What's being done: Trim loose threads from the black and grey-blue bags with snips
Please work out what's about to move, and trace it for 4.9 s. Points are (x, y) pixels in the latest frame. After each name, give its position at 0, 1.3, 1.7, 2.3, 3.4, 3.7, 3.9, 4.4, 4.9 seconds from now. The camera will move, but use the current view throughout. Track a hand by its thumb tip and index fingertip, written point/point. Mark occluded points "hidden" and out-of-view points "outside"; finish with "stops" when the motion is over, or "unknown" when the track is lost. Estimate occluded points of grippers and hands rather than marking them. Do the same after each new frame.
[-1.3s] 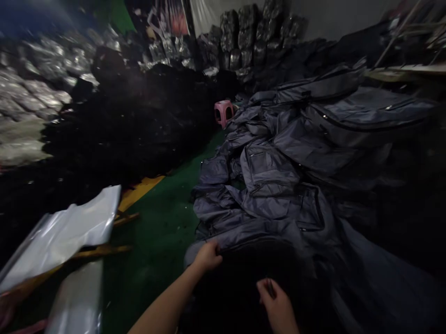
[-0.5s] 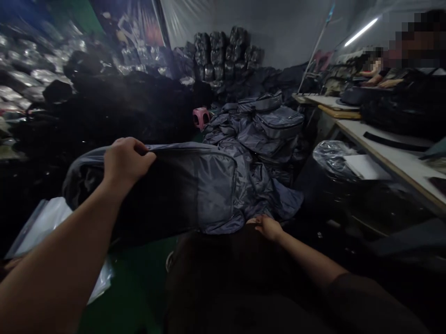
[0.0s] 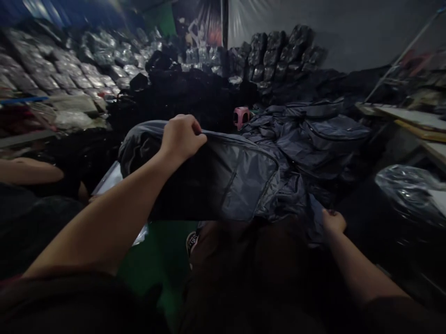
grey-blue bag: (216, 176) hidden hidden hidden (251, 204) (249, 211) (251, 211) (258, 201) (257, 199)
small thread snips: hidden hidden hidden hidden hidden hidden hidden (280, 165) (272, 129)
black USB cable: hidden hidden hidden hidden (218, 171) (218, 171) (218, 171) (241, 169) (246, 150)
left hand: (203, 134)/(201, 132) (191, 227)/(191, 229) unknown

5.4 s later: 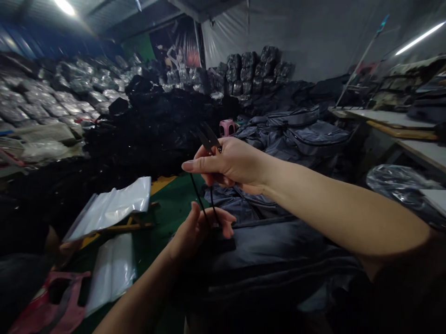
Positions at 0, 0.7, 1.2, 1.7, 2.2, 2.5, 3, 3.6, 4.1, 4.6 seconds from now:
grey-blue bag: (265, 262) (256, 258) (262, 258) (265, 256) (269, 256) (265, 258) (261, 265) (262, 261) stops
small thread snips: (210, 140) (269, 195) (287, 199) (279, 209) (274, 204) (252, 208) (244, 209) (237, 211) (235, 221) (237, 218)
black USB cable: (200, 198) (231, 218) (242, 216) (247, 220) (238, 212) (224, 231) (212, 234) (215, 237) (221, 235) (222, 232)
left hand: (197, 201)/(232, 217) (224, 230)/(230, 225) (219, 233)/(227, 236) (232, 243)/(237, 241) (223, 229)/(225, 224) (224, 229)/(220, 226) (217, 235)/(223, 237) (225, 240)/(230, 247) (230, 244)/(236, 255) (223, 237)/(223, 234)
right hand: (178, 161)/(198, 171) (251, 206)/(260, 207) (274, 206)/(269, 203) (273, 198)/(275, 199) (273, 204)/(267, 203) (238, 212)/(241, 216) (234, 252)/(226, 250) (225, 231)/(231, 227) (224, 240)/(222, 237) (227, 230)/(226, 232)

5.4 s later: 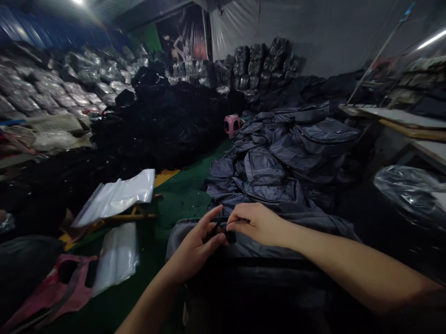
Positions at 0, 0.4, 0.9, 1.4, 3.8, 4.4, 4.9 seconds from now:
grey-blue bag: (261, 255) (261, 258) (269, 253) (261, 238) (261, 254) (250, 258) (251, 260)
small thread snips: (240, 221) (249, 197) (324, 177) (352, 248) (314, 215) (329, 253) (334, 258)
left hand: (225, 234)/(225, 214) (225, 235)/(225, 224) (210, 217)/(209, 214) (195, 193)/(195, 191) unknown
right hand: (230, 226)/(230, 227) (235, 199)/(238, 206) (303, 175)/(299, 176) (330, 253)/(323, 234) (305, 215)/(310, 220) (318, 254)/(319, 253) (318, 260)/(316, 255)

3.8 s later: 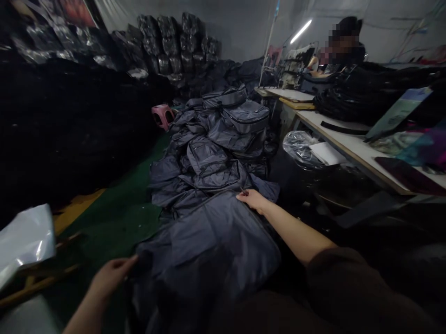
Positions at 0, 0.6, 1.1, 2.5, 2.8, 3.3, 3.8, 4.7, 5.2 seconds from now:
grey-blue bag: (206, 255) (200, 262) (201, 264) (193, 270) (192, 274) (211, 257) (214, 257) (223, 192) (219, 236)
small thread snips: (244, 193) (261, 220) (266, 222) (256, 243) (259, 261) (277, 245) (263, 276) (284, 213) (268, 206)
right hand: (237, 196)/(242, 199) (253, 227)/(255, 224) (255, 231)/(255, 225) (245, 251)/(241, 237) (253, 268)/(242, 251) (266, 246)/(257, 242) (263, 281)/(247, 267) (278, 213)/(277, 208) (256, 210)/(252, 202)

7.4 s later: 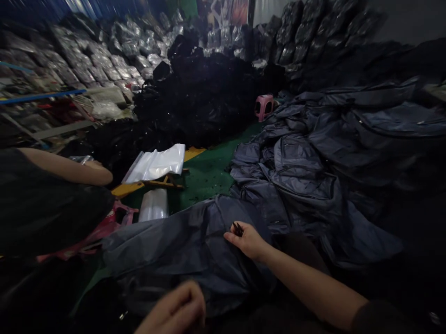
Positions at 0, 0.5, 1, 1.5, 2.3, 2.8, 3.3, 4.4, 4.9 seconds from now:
grey-blue bag: (192, 255) (215, 251) (235, 241) (240, 240) (244, 238) (247, 237) (250, 236) (253, 238) (240, 238)
small thread snips: (238, 229) (269, 256) (278, 244) (274, 238) (279, 232) (276, 232) (272, 226) (268, 206) (287, 266)
left hand: (206, 276)/(206, 293) (258, 235)/(252, 239) (259, 225)/(255, 228) (268, 224)/(263, 228) (265, 226)/(263, 228) (264, 225)/(263, 226) (266, 224)/(264, 225) (261, 205)/(261, 207) (194, 188)/(190, 193)
right hand: (224, 235)/(235, 237) (255, 257)/(266, 261) (268, 249)/(273, 247) (271, 241)/(273, 239) (275, 236)/(276, 231) (275, 233)/(274, 229) (274, 229)/(272, 229) (268, 208)/(269, 208) (276, 275)/(283, 272)

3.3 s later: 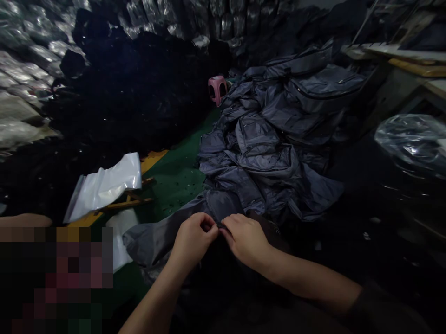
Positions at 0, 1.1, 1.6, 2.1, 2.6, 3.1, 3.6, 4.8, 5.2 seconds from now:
grey-blue bag: (199, 249) (201, 250) (197, 249) (198, 258) (204, 225) (228, 223) (225, 233) (219, 218) (244, 239)
small thread snips: (222, 226) (215, 206) (244, 261) (254, 259) (254, 243) (255, 219) (232, 212) (238, 204) (263, 200)
left hand: (215, 228)/(215, 228) (207, 208)/(208, 210) (131, 212)/(132, 217) (145, 270)/(150, 270) (131, 270)/(131, 257) (218, 225)/(215, 217) (224, 226)/(225, 219) (219, 218)/(229, 206) (235, 210)/(243, 205)
right hand: (223, 230)/(223, 229) (215, 208)/(217, 208) (232, 278)/(242, 268) (242, 264)/(257, 265) (258, 219)/(263, 221) (246, 233)/(243, 216) (234, 222)/(229, 210) (231, 235)/(230, 197) (254, 204)/(257, 197)

